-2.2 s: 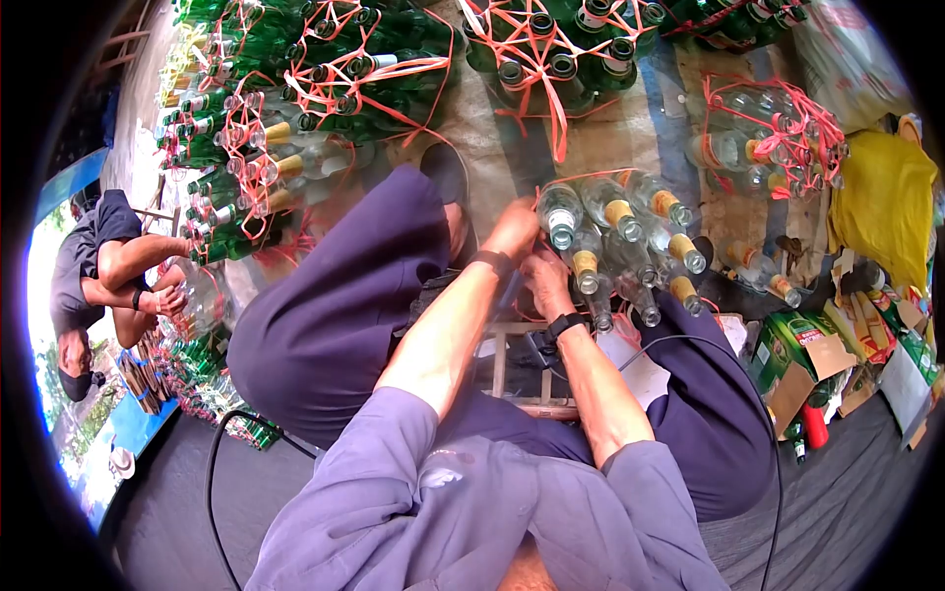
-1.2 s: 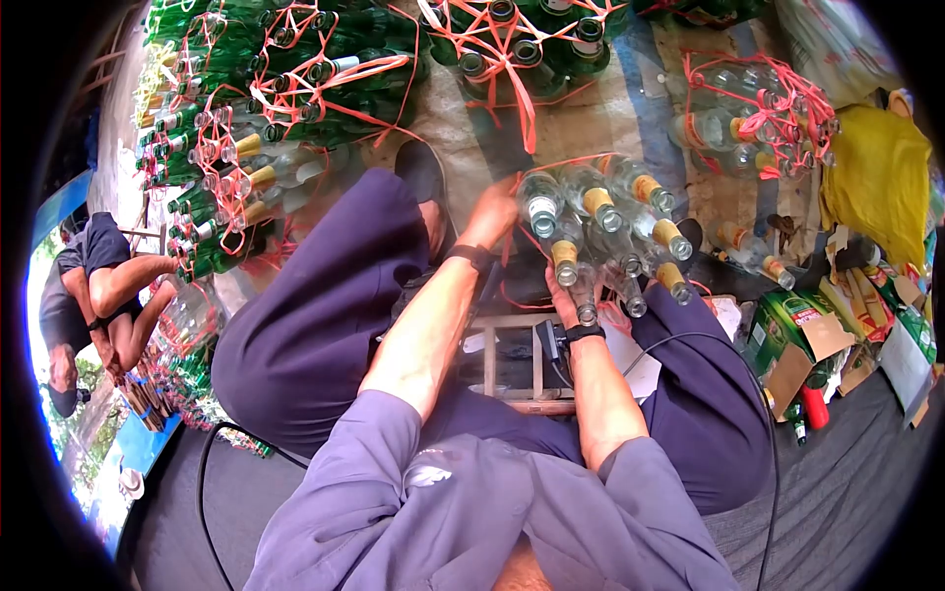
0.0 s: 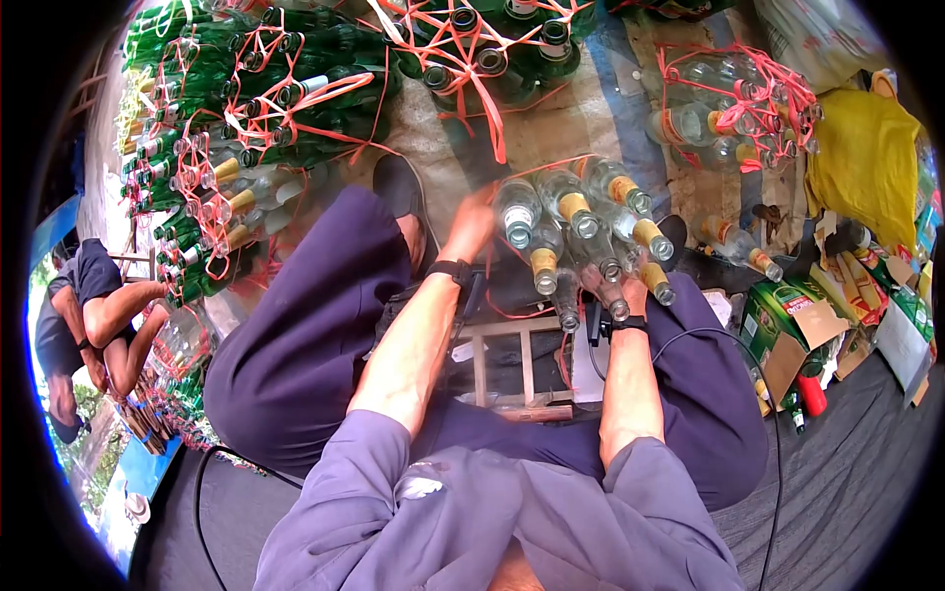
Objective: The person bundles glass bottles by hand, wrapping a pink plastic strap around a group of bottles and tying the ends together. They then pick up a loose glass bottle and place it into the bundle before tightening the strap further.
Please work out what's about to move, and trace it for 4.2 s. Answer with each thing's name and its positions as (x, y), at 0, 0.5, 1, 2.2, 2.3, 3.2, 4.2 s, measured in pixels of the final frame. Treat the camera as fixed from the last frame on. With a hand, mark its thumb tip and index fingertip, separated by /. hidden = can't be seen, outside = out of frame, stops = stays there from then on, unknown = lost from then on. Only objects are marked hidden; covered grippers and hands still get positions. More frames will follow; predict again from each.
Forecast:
clear glass bottle: (564, 298) (564, 298) (564, 298) (564, 298) (564, 298) (564, 298) (529, 294)
left hand: (497, 197)/(505, 184) (492, 191)/(497, 178) (494, 189)/(501, 182) (487, 190)/(486, 190) (486, 192)/(488, 190) stops
right hand: (625, 253)/(610, 242) (626, 247)/(601, 242) (592, 264)/(591, 253) (567, 266)/(553, 262) (557, 269)/(545, 268) (465, 273)/(465, 275) (536, 290)/(525, 291)

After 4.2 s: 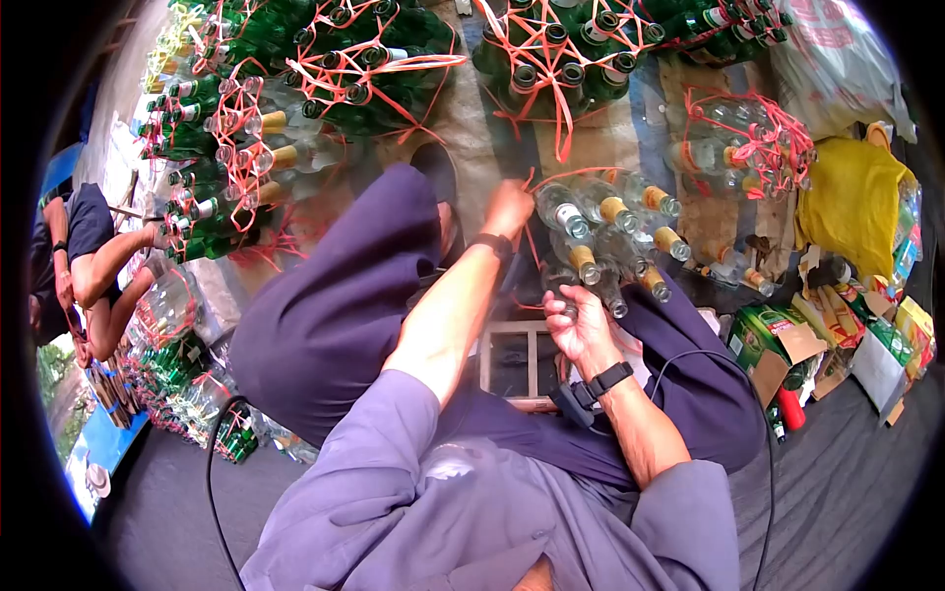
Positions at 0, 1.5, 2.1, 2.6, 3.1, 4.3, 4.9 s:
pink plastic strap: (530, 189) (529, 190) (529, 190) (528, 187) (528, 188) (519, 216) (513, 213)
left hand: (527, 193)/(530, 192) (523, 193)/(527, 192) (524, 197)/(527, 194) (522, 193)/(524, 192) (519, 189)/(521, 185) (508, 201)/(512, 192) (520, 177)/(514, 182)
right hand: (568, 282)/(556, 283) (571, 265)/(595, 242) (566, 263)/(583, 247) (554, 265)/(578, 259) (502, 298)/(518, 276) (506, 268)/(531, 263) (496, 255)/(491, 267)

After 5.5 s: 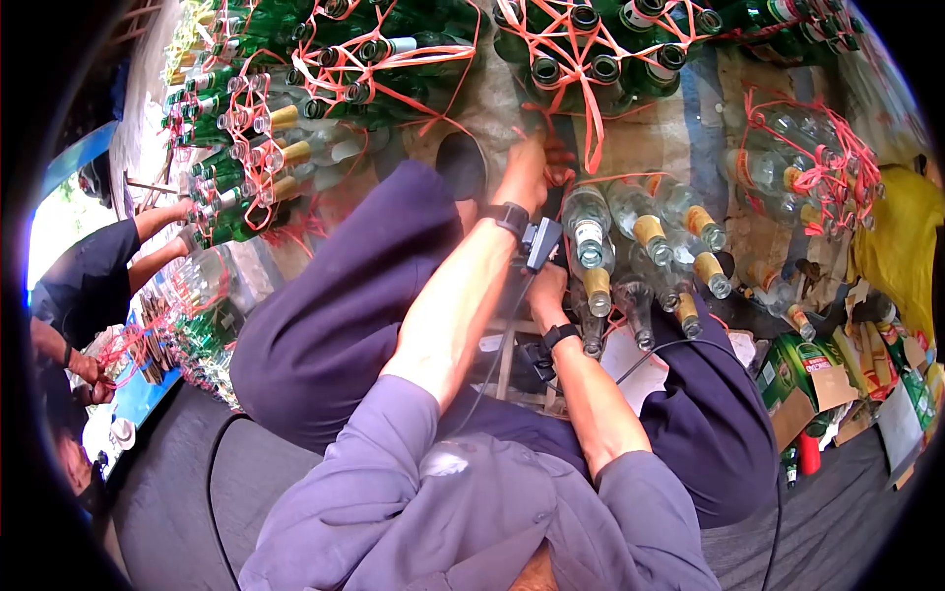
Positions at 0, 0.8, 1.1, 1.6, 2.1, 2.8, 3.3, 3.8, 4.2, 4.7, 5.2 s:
pink plastic strap: (569, 183) (560, 201) (552, 202) (550, 203) (554, 201) (569, 184) (568, 185) (569, 189) stops
left hand: (545, 125)/(564, 140) (553, 207)/(554, 205) (534, 198)/(535, 196) (530, 206)/(531, 211) (524, 195)/(508, 199) (573, 155)/(574, 153) (574, 150)/(577, 157) (586, 135)/(584, 141) (561, 130)/(561, 145) (568, 182)/(574, 176) (558, 183)/(561, 183)
right hand: (531, 261)/(523, 265) (514, 256)/(511, 270) (533, 229)/(526, 236) (544, 205)/(538, 200) (547, 198)/(543, 196) (542, 200)/(539, 201) (550, 198)/(540, 202) (548, 223)/(544, 228) stops

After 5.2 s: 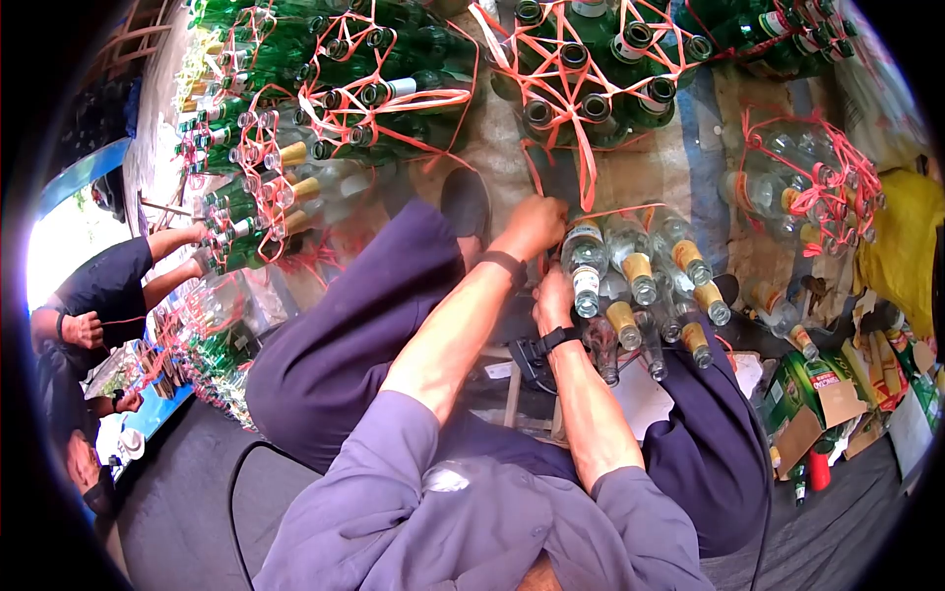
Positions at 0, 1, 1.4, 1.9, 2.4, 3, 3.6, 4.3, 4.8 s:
left hand: (559, 216)/(562, 216) (556, 213)/(562, 210) (556, 222)/(558, 219) (556, 230)/(558, 233) (560, 227)/(553, 232) (556, 233)/(554, 232) (551, 235)/(558, 232) (545, 237)/(554, 232) (551, 232)/(553, 233)
right hand: (556, 251)/(547, 259) (536, 254)/(525, 264) (524, 252)/(510, 260) (549, 250)/(535, 258) (553, 249)/(546, 255) (543, 243)/(538, 245) (545, 241)/(544, 243) (556, 236)/(557, 234) (559, 239)/(552, 237)

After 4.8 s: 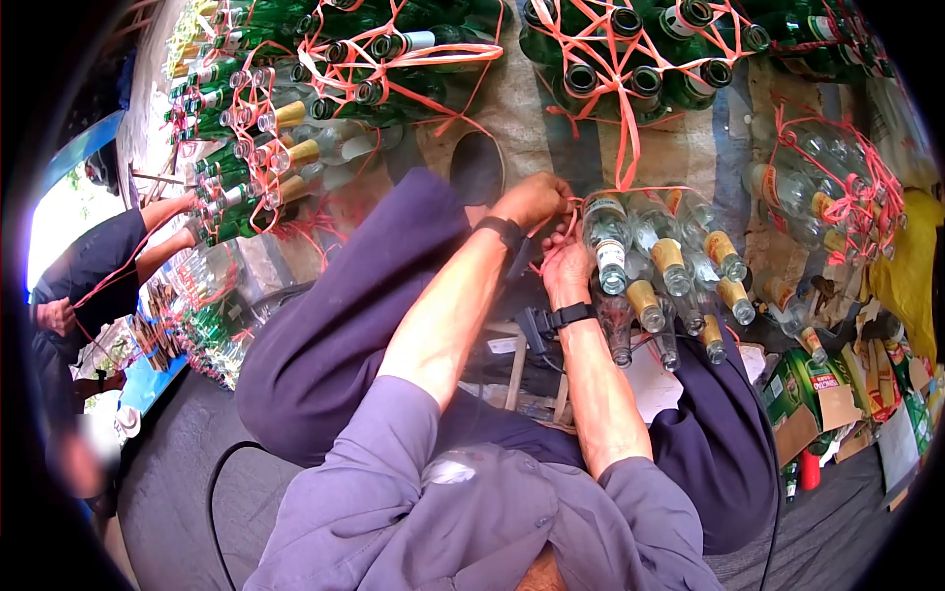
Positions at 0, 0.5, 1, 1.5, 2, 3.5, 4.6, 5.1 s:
pink plastic strap: (576, 204) (580, 203) (582, 199) (580, 201) (584, 202) (539, 283) (567, 312) (574, 317)
left hand: (571, 207)/(573, 209) (576, 195)/(574, 199) (577, 196)/(570, 201) (576, 199)/(572, 200) (587, 180)/(590, 175) (554, 247)/(559, 243) (560, 263)/(561, 248) (585, 297)/(577, 294)
right hand: (578, 215)/(570, 213) (575, 215)/(571, 210) (573, 208)/(571, 205) (574, 207)/(569, 208) (568, 221)/(565, 211) (531, 284)/(509, 288) (564, 351)/(550, 344) (581, 331)/(560, 325)

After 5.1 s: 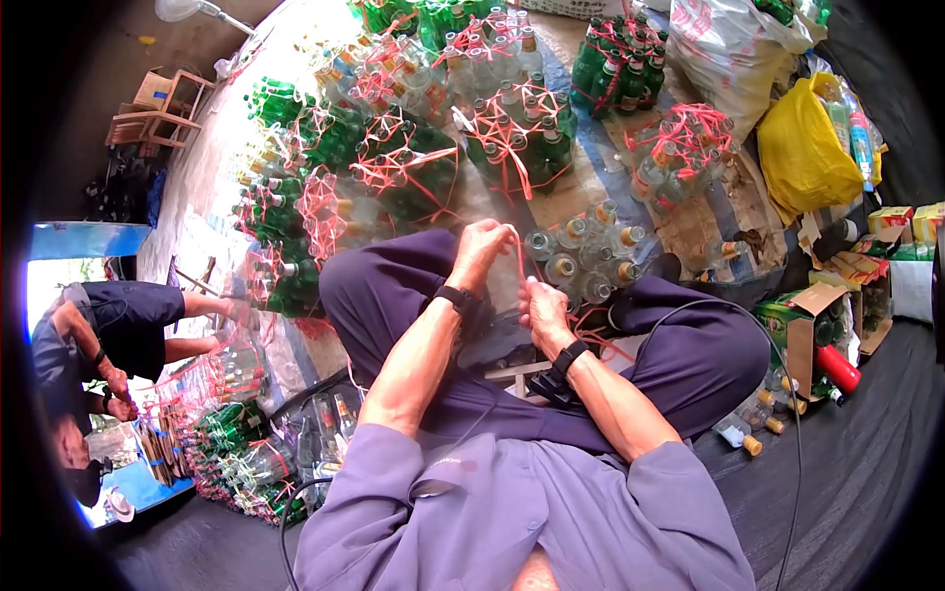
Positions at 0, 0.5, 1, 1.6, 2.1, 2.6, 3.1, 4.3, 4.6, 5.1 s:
pink plastic strap: (520, 257) (512, 256) (502, 264) (530, 259) (534, 258) (542, 276) (546, 291) (556, 305) (566, 319) (570, 321)
left hand: (513, 225)/(512, 233) (498, 233)/(499, 242) (498, 229)/(501, 239) (528, 235)/(530, 238) (532, 244)/(543, 230) (547, 240)/(539, 230) (544, 242)/(542, 231) (542, 241)/(533, 232) stops
right hand: (531, 274)/(520, 282) (526, 267)/(519, 280) (504, 281)/(513, 291) (518, 268)/(517, 284) (522, 266)/(519, 274) (521, 278)/(515, 292) (545, 303)/(544, 319) (574, 318)/(573, 324) (599, 314)/(609, 326) (614, 299)/(614, 307)

